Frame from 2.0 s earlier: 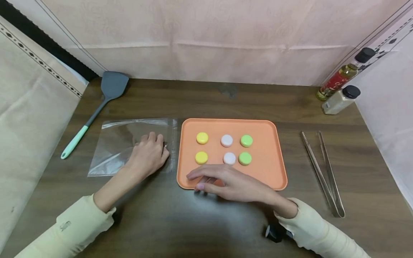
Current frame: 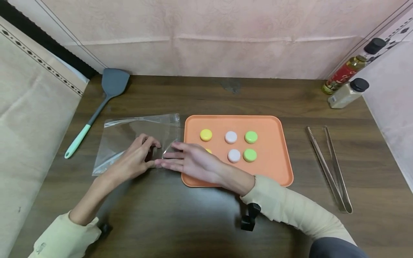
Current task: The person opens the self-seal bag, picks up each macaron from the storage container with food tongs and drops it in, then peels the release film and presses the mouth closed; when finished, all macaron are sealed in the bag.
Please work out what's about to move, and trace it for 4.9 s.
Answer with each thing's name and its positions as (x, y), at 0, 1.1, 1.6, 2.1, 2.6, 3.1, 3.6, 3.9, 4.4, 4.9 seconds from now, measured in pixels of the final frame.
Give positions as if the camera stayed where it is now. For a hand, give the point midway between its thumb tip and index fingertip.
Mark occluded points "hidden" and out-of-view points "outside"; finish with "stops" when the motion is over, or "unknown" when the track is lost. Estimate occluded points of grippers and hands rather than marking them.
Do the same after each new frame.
clear self-seal plastic bag: (134, 140) (143, 139) (142, 140) (142, 141) (142, 141) (143, 142) stops
metal food tongs: (331, 171) (331, 171) (331, 171) (331, 171) (331, 171) (331, 171) (331, 171) (331, 171) (335, 168) (336, 161)
left hand: (158, 155) (152, 154) (147, 148) (132, 146) (131, 146) (129, 148) stops
right hand: (171, 145) (147, 143) (143, 143) (143, 143) (139, 146) (149, 149) (286, 150) (327, 162) (323, 172) (328, 173)

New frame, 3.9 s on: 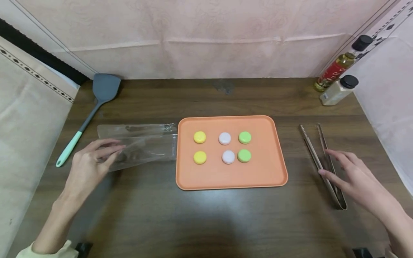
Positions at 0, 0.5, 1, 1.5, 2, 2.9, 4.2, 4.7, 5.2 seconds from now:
metal food tongs: (325, 167) (323, 164) (321, 156) (296, 160) (282, 154) (224, 154) (165, 149) (156, 153) (148, 153)
green macaron: (245, 138) (245, 138) (245, 138) (245, 138) (245, 138) (185, 148) (127, 153) (121, 157) (108, 159)
right hand: (320, 159) (318, 170) (322, 170) (295, 163) (278, 159) (225, 158) (161, 149) (152, 151) (144, 153)

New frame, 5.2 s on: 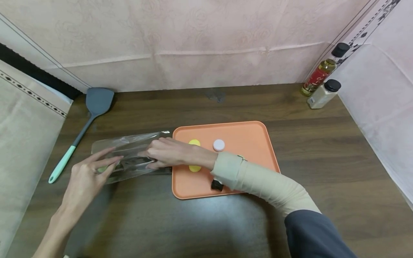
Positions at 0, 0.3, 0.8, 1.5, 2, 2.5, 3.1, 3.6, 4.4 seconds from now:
metal food tongs: (143, 162) (142, 161) (160, 156) (262, 157) (282, 165) (274, 168) (264, 163) (235, 159) (191, 153)
green macaron: (239, 160) (239, 160) (239, 160) (239, 160) (239, 160) (238, 159) (227, 153) (197, 154) (154, 155)
right hand: (140, 162) (138, 163) (171, 158) (262, 162) (284, 171) (273, 173) (264, 166) (235, 164) (190, 157)

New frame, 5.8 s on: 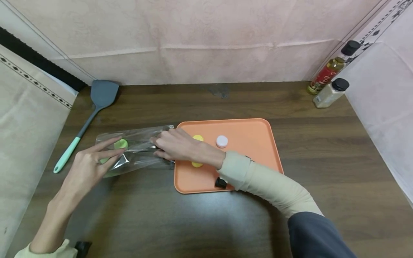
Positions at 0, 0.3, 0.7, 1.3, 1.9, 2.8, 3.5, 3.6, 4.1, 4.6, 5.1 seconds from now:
metal food tongs: (154, 145) (147, 145) (149, 145) (225, 150) (263, 163) (256, 163) (205, 152) (201, 151) (186, 148) (191, 149) (178, 151)
pale lavender macaron: (226, 160) (226, 160) (226, 160) (226, 160) (226, 160) (220, 156) (170, 150) (164, 150) (150, 149) (157, 150) (143, 154)
right hand: (154, 150) (151, 153) (148, 148) (228, 156) (266, 166) (258, 166) (208, 156) (203, 156) (189, 154) (196, 155) (178, 155)

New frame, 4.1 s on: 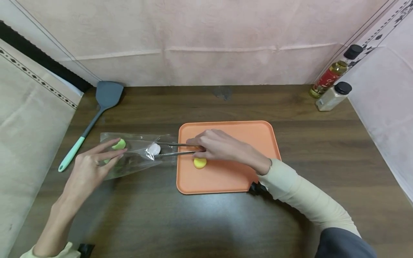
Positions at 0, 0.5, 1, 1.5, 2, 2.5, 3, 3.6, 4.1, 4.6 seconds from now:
metal food tongs: (189, 149) (194, 149) (181, 151) (162, 150) (163, 153) (194, 149) (249, 148) (255, 149) (248, 149) (211, 151)
pale lavender macaron: (154, 149) (160, 150) (146, 154) (126, 153) (131, 155) stops
pale lavender macaron: (224, 142) (224, 142) (224, 142) (224, 142) (224, 142) (224, 142) (224, 142) (224, 142) (214, 142) (175, 148)
right hand: (192, 155) (198, 156) (181, 156) (160, 152) (161, 154) (200, 155) (247, 154) (255, 154) (247, 154) (211, 156)

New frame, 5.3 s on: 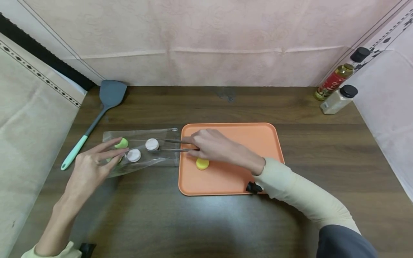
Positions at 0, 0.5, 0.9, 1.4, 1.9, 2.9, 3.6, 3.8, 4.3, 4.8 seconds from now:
metal food tongs: (185, 146) (168, 143) (165, 144) (177, 145) (218, 156) (234, 170) (221, 161) (211, 153) (194, 158) (181, 155)
pale lavender macaron: (152, 145) (138, 140) stops
yellow macaron: (203, 164) (203, 164) (203, 164) (203, 164) (203, 164) (202, 163) (188, 153) (179, 145) (162, 154) (150, 153)
right hand: (182, 149) (169, 146) (165, 146) (179, 148) (221, 161) (236, 175) (222, 167) (214, 162) (196, 165) (180, 159)

